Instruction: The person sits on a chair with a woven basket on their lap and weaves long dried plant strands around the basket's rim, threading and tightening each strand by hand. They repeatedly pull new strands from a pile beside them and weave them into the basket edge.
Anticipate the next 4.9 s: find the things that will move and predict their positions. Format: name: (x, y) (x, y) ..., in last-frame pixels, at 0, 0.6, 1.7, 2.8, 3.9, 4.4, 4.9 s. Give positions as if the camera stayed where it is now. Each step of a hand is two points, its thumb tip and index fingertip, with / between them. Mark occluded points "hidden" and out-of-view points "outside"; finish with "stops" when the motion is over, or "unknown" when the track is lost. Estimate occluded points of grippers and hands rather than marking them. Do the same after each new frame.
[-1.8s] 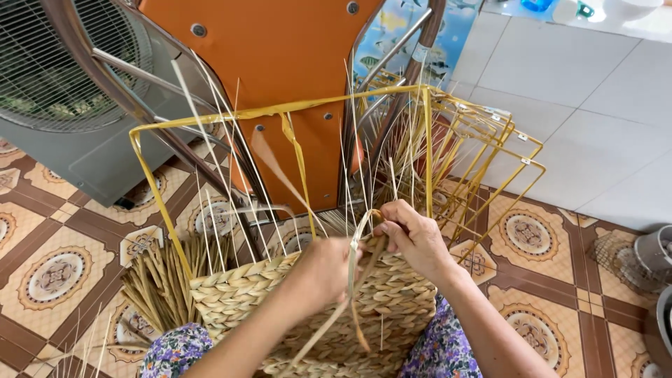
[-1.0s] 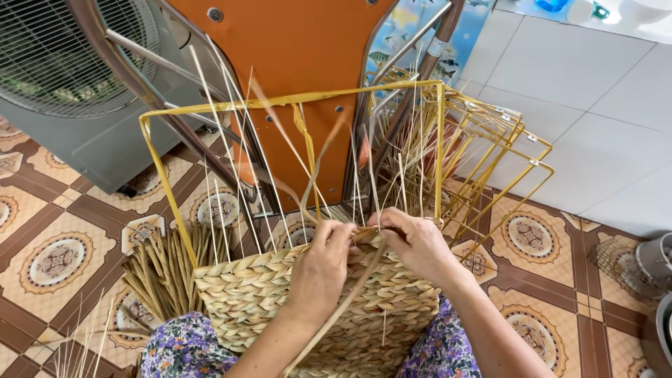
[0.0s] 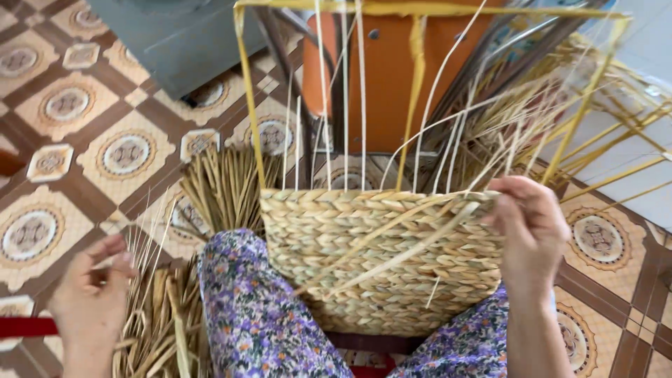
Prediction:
woven basket with yellow wire frame: (378, 257) (399, 253) (380, 262) stops
pale dried plant strand: (404, 255) (404, 255) (470, 242) (464, 210) (486, 119) (423, 235) hidden
thin tan dried plant strand: (362, 244) (362, 244) hidden hidden hidden hidden (442, 314)
long greenish dried plant strand: hidden hidden (312, 270) hidden (422, 279) (425, 281) hidden
left hand: (133, 257)/(125, 239) (189, 281)/(174, 283) (488, 213)/(490, 206) (431, 224)/(448, 202) (456, 199)/(459, 186) (430, 196)/(420, 198) (441, 211)/(442, 202)
right hand: (501, 197)/(504, 184) (505, 241)/(504, 233) (493, 193)/(497, 190) (505, 179)/(499, 176) (485, 190)/(484, 182) (468, 199)/(462, 191) (473, 189)/(470, 187)

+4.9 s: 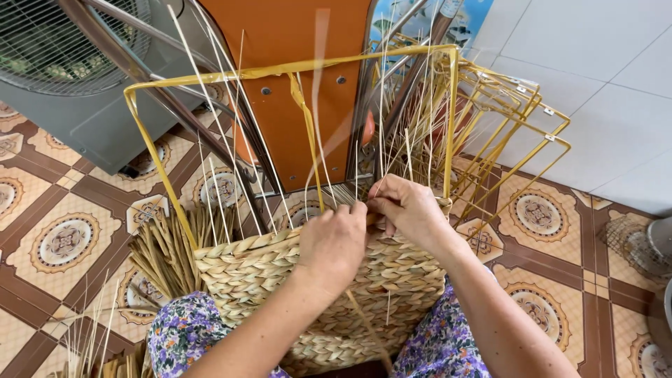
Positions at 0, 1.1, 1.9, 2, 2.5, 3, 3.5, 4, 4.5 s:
thin tan dried plant strand: (368, 325) hidden (373, 306) (375, 306) (372, 316) (332, 239) (290, 158) (272, 206) (288, 211)
long greenish dried plant strand: hidden (273, 210) (246, 270) (225, 275) (226, 289) (320, 211) (322, 225) (323, 238) (332, 236)
left hand: (353, 228)/(352, 220) (350, 240)/(344, 243) (354, 238)/(349, 210) (334, 235)/(317, 207) (366, 262)/(329, 247) (318, 232)/(309, 220) (334, 193)/(336, 197) (309, 230)/(309, 218) (321, 252)/(315, 236)
right hand: (375, 202)/(372, 201) (362, 204)/(364, 195) (360, 214)/(348, 205) (362, 216)/(349, 204) (356, 206)/(355, 198) (339, 220)/(339, 210) (354, 210)/(351, 200) (342, 221)/(334, 210) (341, 218)/(340, 209)

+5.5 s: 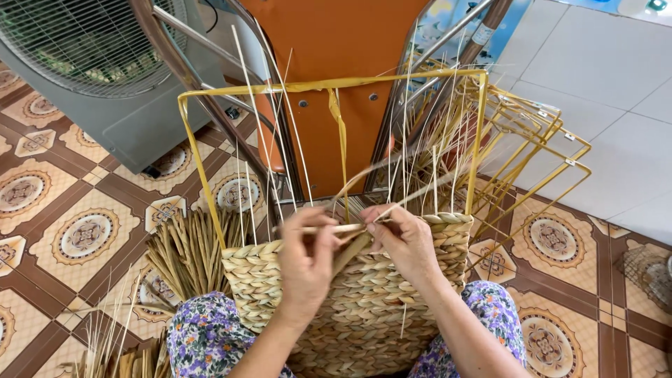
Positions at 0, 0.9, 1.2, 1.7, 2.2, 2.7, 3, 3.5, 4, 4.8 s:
thin tan dried plant strand: (331, 229) hidden hidden (356, 310) (348, 299) (357, 303) (356, 303) (352, 302) hidden hidden
long greenish dried plant strand: (352, 252) (272, 219) (244, 207) (380, 39) (343, 112) (323, 158) (283, 168) (190, 308) (223, 323) (286, 315)
left hand: (330, 232)/(328, 215) (320, 252)/(332, 232) (354, 243)/(342, 235) (343, 195)/(336, 161) (337, 205)/(332, 204) (299, 269)/(299, 271) (257, 245)/(269, 243) (215, 294)/(238, 321) (325, 250)/(320, 241) (330, 230)/(333, 232)
right hand: (371, 226)/(367, 222) (359, 240)/(353, 221) (357, 223)/(358, 214) (355, 211)/(354, 212) (350, 219)/(345, 212) (356, 221)/(348, 209) (357, 223)/(347, 210) (372, 219)/(361, 209) (356, 232)/(347, 214) (345, 223)/(339, 221)

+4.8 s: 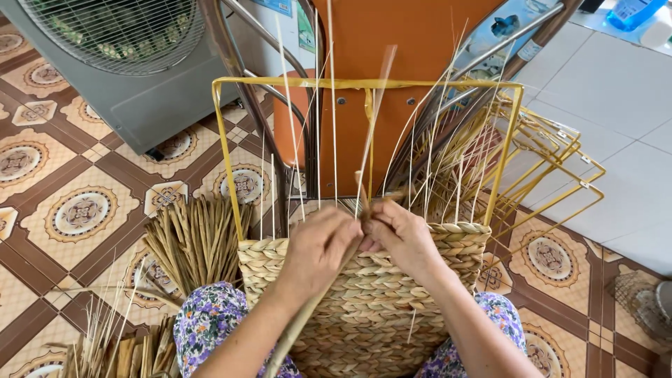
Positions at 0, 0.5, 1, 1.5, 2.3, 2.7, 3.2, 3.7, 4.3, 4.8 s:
woven basket with yellow wire frame: (362, 299) (363, 299) (362, 303) (356, 302) (362, 300) (357, 299) (356, 297) (366, 296) (358, 285) (358, 285)
long greenish dried plant strand: (304, 313) (312, 299) (185, 279) (351, 162) (181, 275) (173, 286) (252, 264) (312, 248) (264, 284) (264, 284)
long cream dried plant strand: hidden hidden hidden hidden hidden hidden hidden hidden outside (114, 375)
left hand: (356, 231)/(358, 234) (327, 241)/(324, 226) (315, 243)/(317, 235) (330, 208)/(324, 218) (327, 265)/(303, 238) (314, 242)/(304, 230) (323, 233)/(327, 229) (293, 235)/(291, 227) (80, 348)/(83, 341) (68, 337)/(70, 331)
right hand: (368, 225)/(362, 224) (360, 225)/(356, 219) (338, 246)/(334, 225) (350, 220)/(347, 220) (347, 219)/(342, 212) (322, 229)/(320, 224) (330, 223)/(325, 219) (328, 220)/(327, 215) (374, 253)/(369, 250) (354, 288)/(344, 279)

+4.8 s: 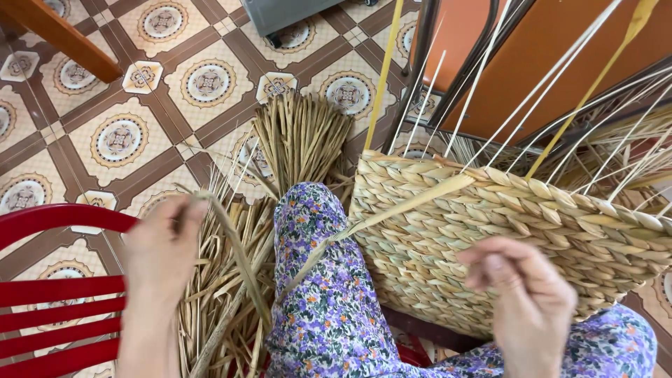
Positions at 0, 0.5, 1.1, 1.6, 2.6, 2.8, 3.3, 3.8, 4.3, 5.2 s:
long greenish dried plant strand: (373, 220) (373, 220) (373, 220) (447, 191) hidden hidden (374, 78) (361, 135) (302, 141) (301, 139)
long cream dried plant strand: (236, 252) (353, 211) (279, 232) (306, 188) (301, 189) (270, 172) (264, 223) (370, 238) (441, 175) (340, 71)
left hand: (204, 206)/(204, 201) (327, 336)/(343, 310) (231, 84)/(245, 66) (463, 177)/(467, 165) (420, 191)/(452, 161) (417, 171)/(416, 169) (445, 152)/(458, 122) (427, 169)/(433, 163) (405, 186)/(408, 159) (418, 145)/(423, 159)
right hand: (496, 259)/(485, 244) (382, 313)/(378, 262) (459, 258)/(450, 236) (496, 178)/(499, 171) (482, 142)/(483, 146) (455, 175)/(453, 158) (472, 156)/(466, 149) (453, 165)/(439, 158) (486, 135)/(489, 129) (456, 152)/(458, 144)

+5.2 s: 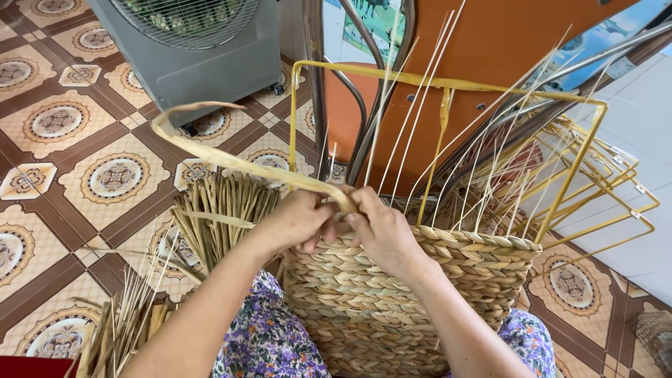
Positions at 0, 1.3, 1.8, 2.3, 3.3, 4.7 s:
long greenish dried plant strand: (220, 218) hidden (265, 173) (299, 225) (187, 267) (262, 289)
long cream dried plant strand: (242, 165) (134, 240) (186, 237) (297, 251) (218, 159) (189, 277)
left hand: (325, 212)/(332, 223) (286, 234)/(285, 240) (319, 207)/(330, 204) (286, 231)/(289, 209) (312, 222)/(302, 217) (289, 233)/(272, 207)
right hand: (354, 215)/(355, 208) (315, 247)/(317, 213) (337, 214)/(332, 207) (324, 225)/(321, 215) (323, 218)/(325, 213) (306, 220)/(310, 215)

